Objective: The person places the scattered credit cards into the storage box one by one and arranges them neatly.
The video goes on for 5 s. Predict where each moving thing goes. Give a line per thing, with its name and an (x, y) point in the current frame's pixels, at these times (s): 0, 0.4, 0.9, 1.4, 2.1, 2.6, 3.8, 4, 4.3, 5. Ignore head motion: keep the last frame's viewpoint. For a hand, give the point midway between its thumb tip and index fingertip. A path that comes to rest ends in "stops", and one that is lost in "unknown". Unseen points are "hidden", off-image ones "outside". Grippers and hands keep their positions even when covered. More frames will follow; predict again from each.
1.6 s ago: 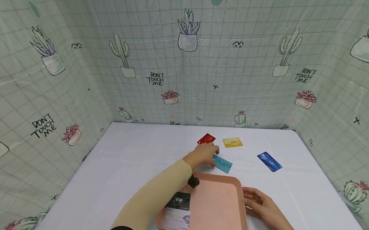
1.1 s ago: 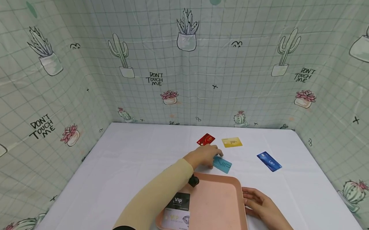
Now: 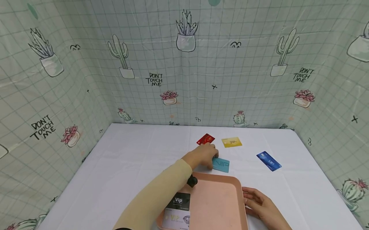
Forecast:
teal VIP card: (220, 164) (219, 163) (217, 165) (218, 165) (223, 174) (223, 182) (203, 189) (200, 189) (196, 189) (186, 185)
left hand: (216, 162) (215, 162) (213, 163) (215, 164) (219, 172) (219, 180) (197, 189) (194, 191) (191, 190) (180, 187)

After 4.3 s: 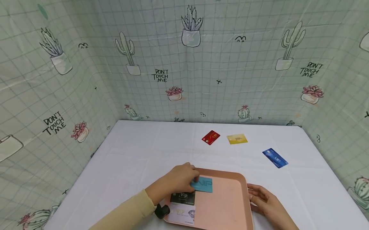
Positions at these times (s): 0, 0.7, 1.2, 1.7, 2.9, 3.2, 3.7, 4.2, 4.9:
teal VIP card: (201, 184) (191, 180) (187, 179) stops
left hand: (196, 185) (185, 182) (181, 182) (179, 183) (179, 180) (171, 177) (170, 180) stops
right hand: (247, 188) (247, 187) (247, 187) (247, 187) (246, 186) (246, 186) (246, 187) (247, 185) (264, 169)

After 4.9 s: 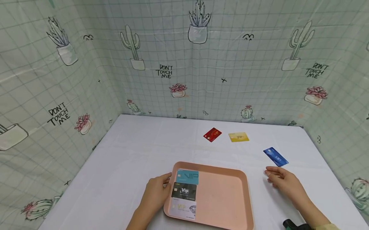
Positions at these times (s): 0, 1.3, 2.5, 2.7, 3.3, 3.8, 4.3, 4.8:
dark blue VIP card: (276, 157) (276, 157) (276, 160) (273, 159) (269, 157) (263, 156) (255, 155) (244, 160)
right hand: (265, 168) (282, 158) (280, 163) (278, 162) (273, 160) (267, 160) (259, 160) (248, 165)

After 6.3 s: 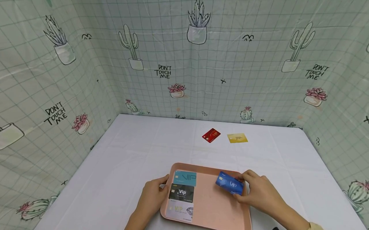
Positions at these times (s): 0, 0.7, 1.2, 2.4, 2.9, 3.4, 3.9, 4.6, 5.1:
dark blue VIP card: (230, 183) (230, 193) (229, 200) (229, 212) (230, 217) stops
right hand: (235, 188) (235, 197) (235, 204) (233, 215) (231, 219) (232, 221) (233, 221) (234, 217) (233, 202)

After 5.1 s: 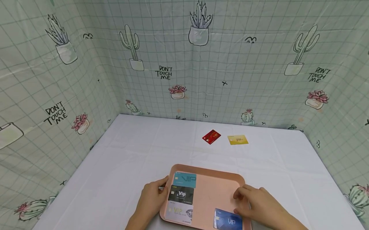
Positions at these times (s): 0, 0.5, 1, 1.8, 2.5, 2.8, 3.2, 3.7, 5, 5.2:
right hand: (233, 205) (234, 194) (235, 188) (234, 178) (235, 174) (235, 172) (236, 171) (235, 169) (239, 165) (240, 164)

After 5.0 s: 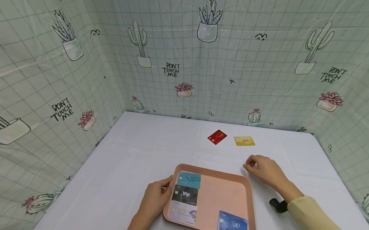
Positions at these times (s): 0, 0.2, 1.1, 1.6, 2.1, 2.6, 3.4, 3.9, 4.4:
right hand: (246, 166) (246, 165) (250, 157) (252, 154) (252, 152) (252, 148) (248, 142) (251, 139) (250, 140)

